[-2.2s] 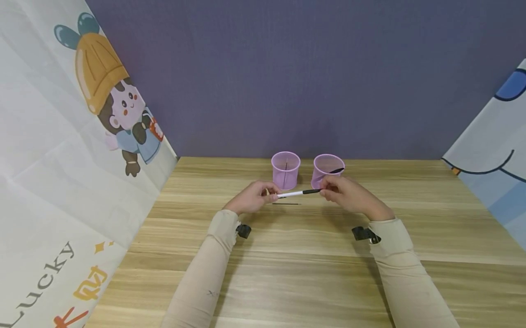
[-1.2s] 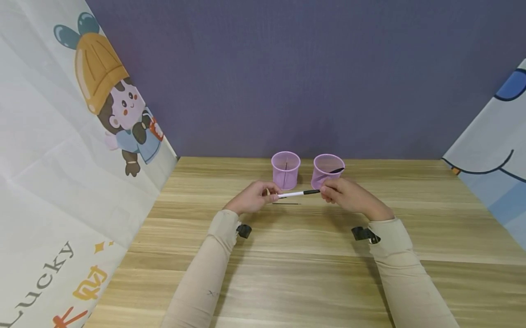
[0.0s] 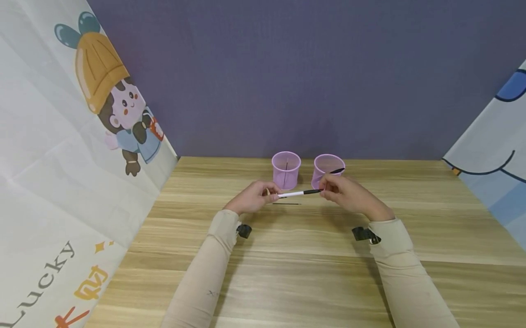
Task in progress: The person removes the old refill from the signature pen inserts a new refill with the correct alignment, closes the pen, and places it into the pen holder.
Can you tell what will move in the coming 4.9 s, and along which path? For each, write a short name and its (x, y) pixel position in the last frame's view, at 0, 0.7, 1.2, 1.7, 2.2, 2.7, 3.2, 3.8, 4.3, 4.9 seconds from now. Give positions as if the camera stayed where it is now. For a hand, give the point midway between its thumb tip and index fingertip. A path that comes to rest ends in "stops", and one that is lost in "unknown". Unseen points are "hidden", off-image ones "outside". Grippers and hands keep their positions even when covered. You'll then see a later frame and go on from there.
black and white pen: (298, 193) (298, 194) (299, 194) (299, 194) (300, 195) (300, 194) (300, 195) (300, 195) (303, 187) (307, 186)
left hand: (281, 199) (282, 199) (282, 198) (283, 199) (283, 199) (283, 199) (283, 199) (283, 198) (289, 195) (295, 195)
right hand: (324, 194) (324, 194) (324, 195) (325, 196) (325, 196) (326, 197) (327, 198) (327, 198) (327, 185) (331, 179)

